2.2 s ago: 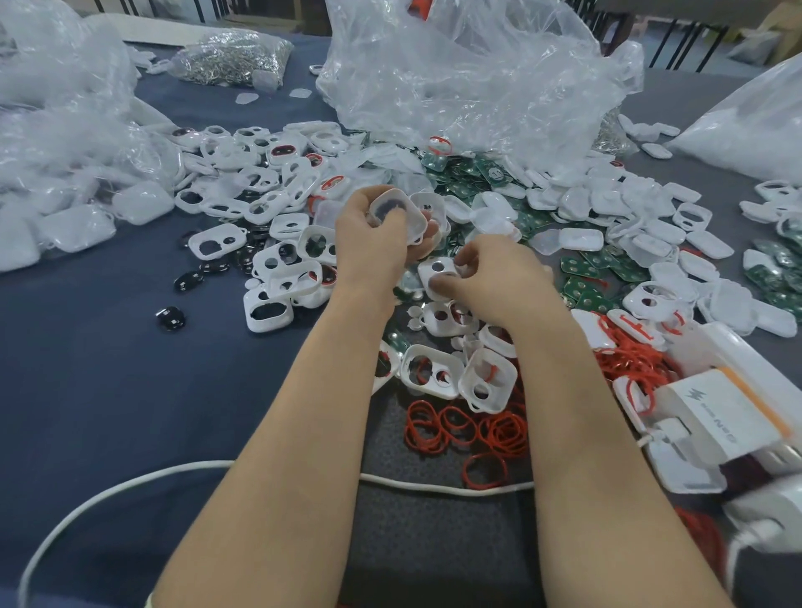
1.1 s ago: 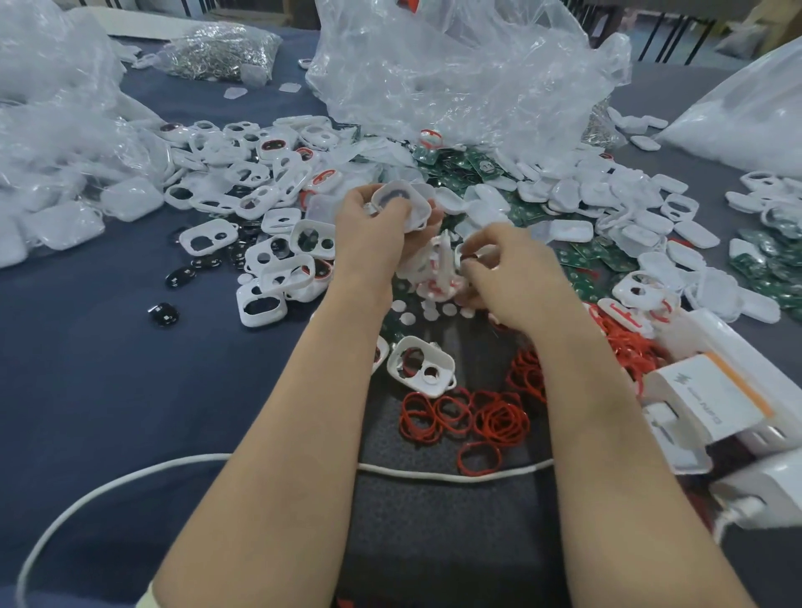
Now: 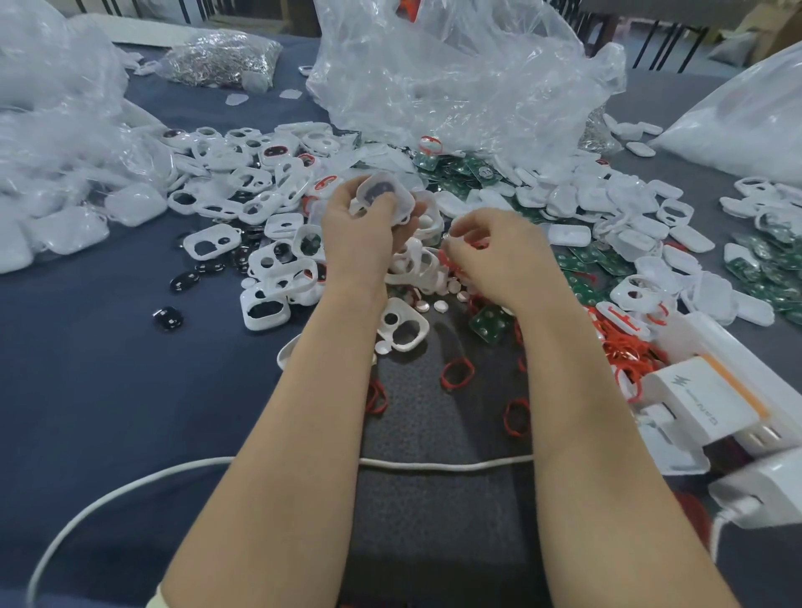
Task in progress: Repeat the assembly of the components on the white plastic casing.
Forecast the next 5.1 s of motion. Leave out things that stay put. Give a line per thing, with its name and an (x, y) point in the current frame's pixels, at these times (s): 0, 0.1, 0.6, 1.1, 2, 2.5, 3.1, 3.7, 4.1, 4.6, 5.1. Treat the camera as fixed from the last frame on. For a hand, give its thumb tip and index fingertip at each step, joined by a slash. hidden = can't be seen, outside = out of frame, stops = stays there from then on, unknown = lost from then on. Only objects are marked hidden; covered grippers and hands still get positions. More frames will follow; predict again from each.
white plastic casing: (385, 198) (382, 199) (340, 186) (334, 181) (370, 197) (418, 221) (361, 191) (337, 188) (340, 188) (337, 188) (354, 191)
bunch of red rings: (461, 273) (459, 276) (462, 283) (465, 292) stops
left hand: (391, 201)/(382, 179) (384, 201)/(371, 182) (343, 185)/(329, 175) (338, 180)/(321, 166) (376, 199)/(362, 185) (401, 208)/(413, 207) (365, 194)/(351, 177) (340, 188)/(324, 179) (343, 189)/(328, 178) (342, 187)/(326, 178) (358, 189)/(344, 178)
right hand: (442, 237)/(447, 230) (458, 232)/(448, 229) (393, 262)/(402, 257) (463, 244)/(455, 208) (434, 197)/(426, 196) (472, 200)/(485, 173) (500, 217)/(506, 187) (409, 272)/(388, 252) (397, 283)/(391, 242) (432, 234)/(425, 224) (462, 220)/(441, 203)

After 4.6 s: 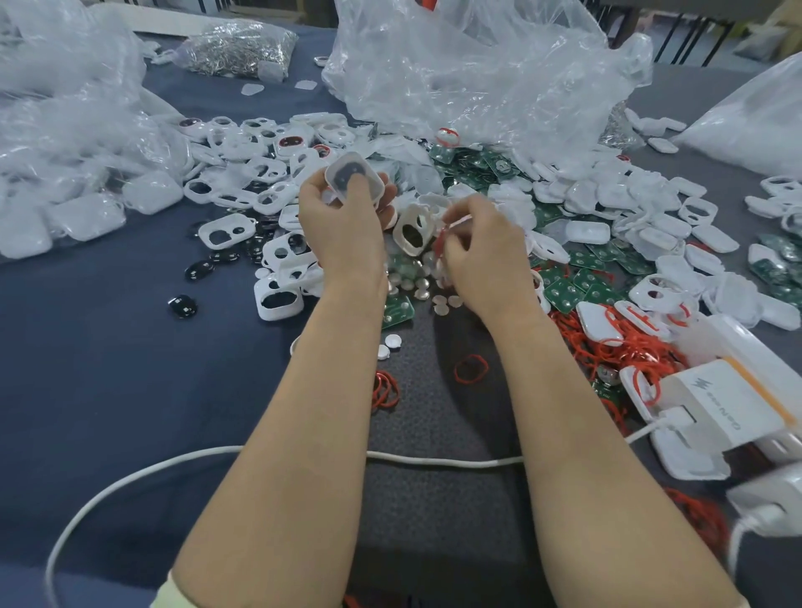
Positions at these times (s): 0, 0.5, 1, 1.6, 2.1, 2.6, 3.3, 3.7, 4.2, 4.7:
white plastic casing: (353, 179) (370, 183) (355, 179) (416, 205) (440, 227) (442, 207) (440, 205) (435, 209) (434, 203) (441, 223)
green circuit board: (405, 266) (405, 266) (406, 276) (463, 203) (491, 196) (481, 205) (477, 199) (472, 202) (467, 184) (464, 197)
left hand: (358, 179)/(342, 169) (375, 180)/(360, 170) (361, 183)/(346, 171) (417, 204)/(411, 187) (446, 218)/(441, 210) (452, 198)/(453, 192) (454, 197)/(453, 194) (446, 202)/(452, 199) (442, 195)/(450, 189) (452, 213)/(454, 202)
right hand: (448, 228)/(442, 218) (480, 214)/(458, 197) (390, 291)/(391, 261) (464, 200)/(464, 183) (492, 191)/(494, 174) (480, 193)/(485, 199) (485, 193)/(489, 199) (488, 189)/(482, 221) (484, 171)/(465, 203) (473, 201)/(464, 190)

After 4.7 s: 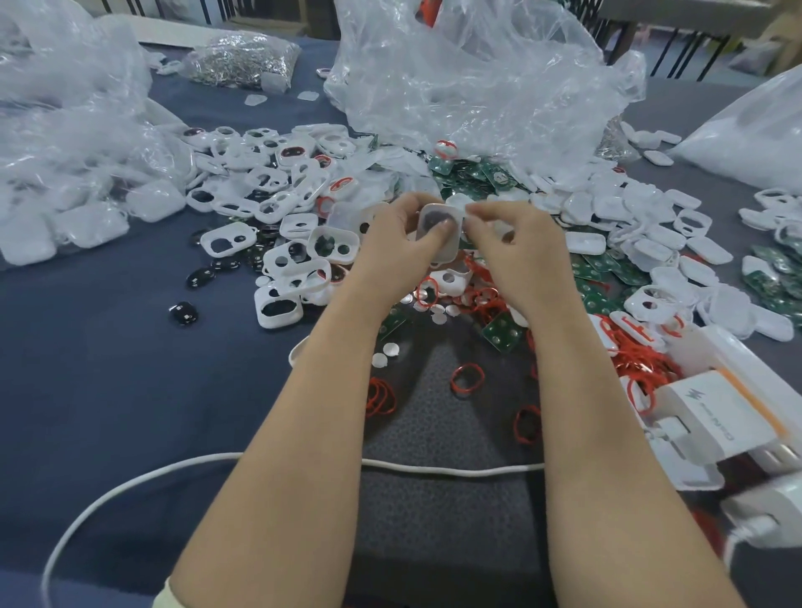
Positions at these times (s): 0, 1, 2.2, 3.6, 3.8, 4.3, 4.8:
white plastic casing: (440, 233) (442, 243) (453, 233) (409, 216) stops
green circuit board: (462, 208) (445, 228) (451, 229) (409, 215) stops
left hand: (450, 223)/(452, 213) (424, 208)/(447, 223) (452, 235)/(463, 219) (410, 214)/(415, 205) stops
right hand: (471, 212)/(462, 202) (453, 216)/(446, 206) (457, 222)/(455, 210) (545, 262)/(551, 248) (537, 255)/(542, 239) (536, 252)/(543, 219) (535, 233)/(522, 210)

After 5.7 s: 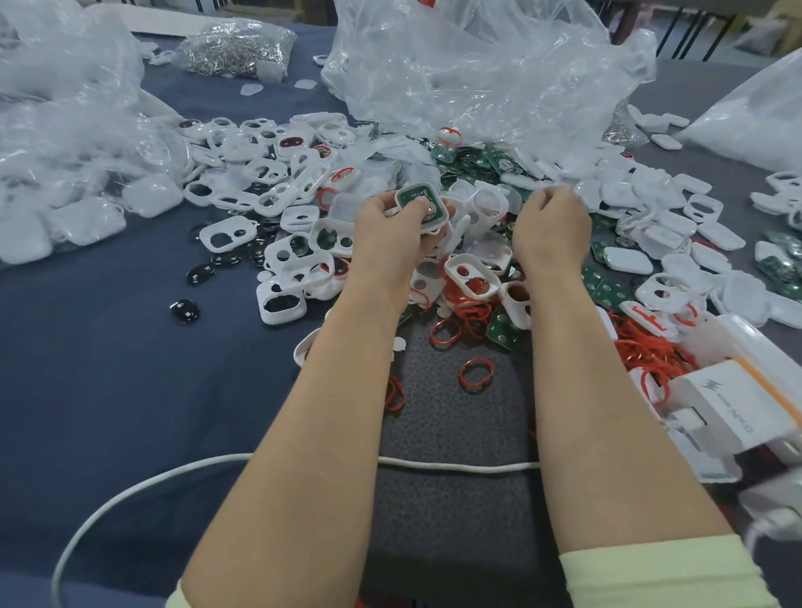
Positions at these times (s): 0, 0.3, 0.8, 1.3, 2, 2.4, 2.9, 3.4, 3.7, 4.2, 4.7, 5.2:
white plastic casing: (421, 207) (423, 209) (423, 209) (425, 210) (420, 203) (425, 196) (419, 194) (421, 197) (421, 196) (424, 195) (424, 192) (419, 189)
green circuit board: (421, 206) (423, 206) (423, 206) (425, 208) (418, 199) (421, 191) (412, 187) (407, 190) (404, 192) hidden hidden hidden
white plastic back cover: hidden hidden hidden (510, 190) (494, 176) (456, 187) (448, 194) (428, 192) (429, 191) (426, 192) (424, 188) (419, 185)
left hand: (422, 204)/(418, 196) (424, 205)/(419, 198) (424, 207)/(419, 198) (427, 211)/(423, 200) (421, 202)/(416, 191) (432, 202)/(431, 184) (420, 203)/(423, 186) (418, 207)/(427, 183) (415, 210)/(420, 178) (415, 202)/(423, 175) (397, 186)/(410, 177) (393, 181)/(405, 177)
right hand: (547, 193)/(536, 201) (530, 209)/(510, 194) (519, 203)/(510, 194) (514, 196)/(534, 161) (488, 184)/(514, 149) (445, 200)/(467, 166) (433, 214)/(458, 175) (418, 212)/(443, 180) (416, 208)/(444, 180) (419, 212)/(434, 192) (421, 208)/(433, 191) (418, 207)/(427, 183)

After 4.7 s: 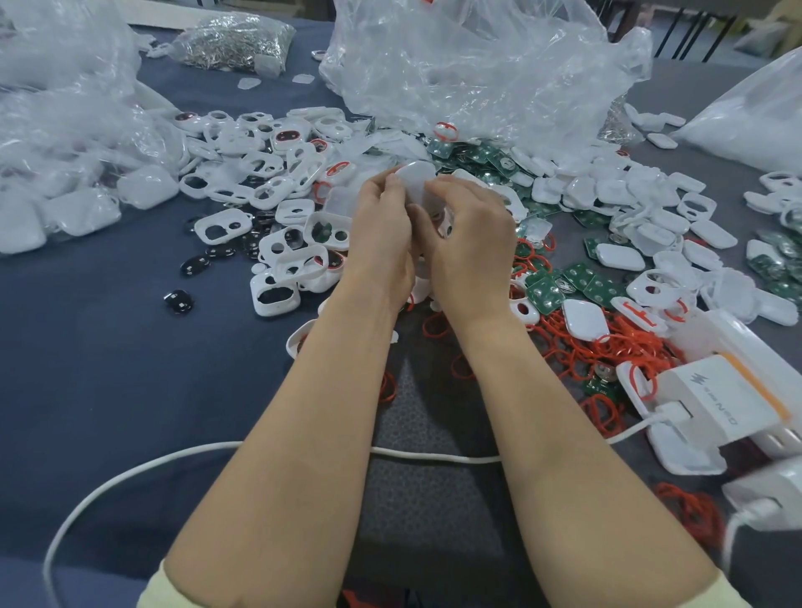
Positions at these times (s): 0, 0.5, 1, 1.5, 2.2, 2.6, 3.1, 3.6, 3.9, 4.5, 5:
white plastic casing: (417, 187) (413, 183) (437, 186) (437, 185) (458, 201) (467, 175) (452, 181) (450, 185) stops
white plastic back cover: (417, 182) (413, 179) (437, 184) (437, 183) (460, 197) (467, 175) hidden hidden hidden hidden hidden
left hand: (391, 180)/(404, 171) (387, 175)/(399, 171) (421, 177)/(429, 162) (420, 182)/(420, 174) (451, 197)/(453, 185) (412, 150)/(436, 190) (439, 191)/(446, 185) (437, 193)/(444, 192) (438, 197)/(446, 195) (439, 199)/(446, 194) (435, 194)/(449, 188)
right hand: (414, 202)/(427, 185) (411, 201)/(420, 177) (443, 193)/(445, 186) (463, 180)/(439, 190) (455, 186)/(449, 197) (459, 178)/(461, 161) (453, 189)/(446, 178) (463, 191)/(439, 192) (450, 200)/(438, 189) (452, 199)/(439, 190) (451, 204)/(444, 196)

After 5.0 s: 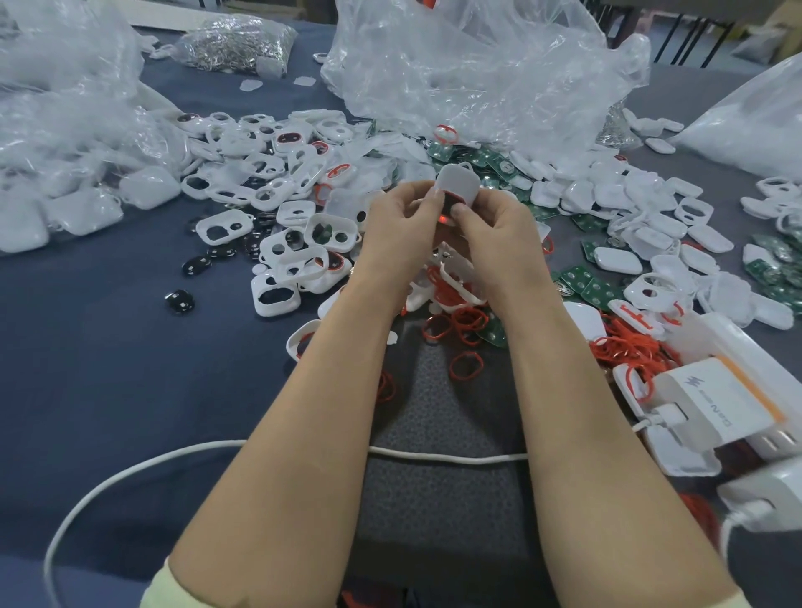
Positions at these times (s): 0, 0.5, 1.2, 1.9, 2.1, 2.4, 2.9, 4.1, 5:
left hand: (435, 197)/(449, 191) (442, 185)/(435, 180) (451, 188)/(444, 182) (432, 185)/(431, 178) (432, 185)/(432, 176) (430, 184)/(443, 175) (439, 187)/(453, 179) (438, 178)/(451, 185) (441, 185)/(457, 165)
right hand: (451, 206)/(444, 199) (461, 185)/(471, 188) (463, 191)/(458, 186) (445, 216)/(441, 202) (444, 213)/(440, 199) (448, 208)/(446, 202) (449, 190)/(446, 184) (466, 177)/(445, 175) (475, 176)/(463, 175)

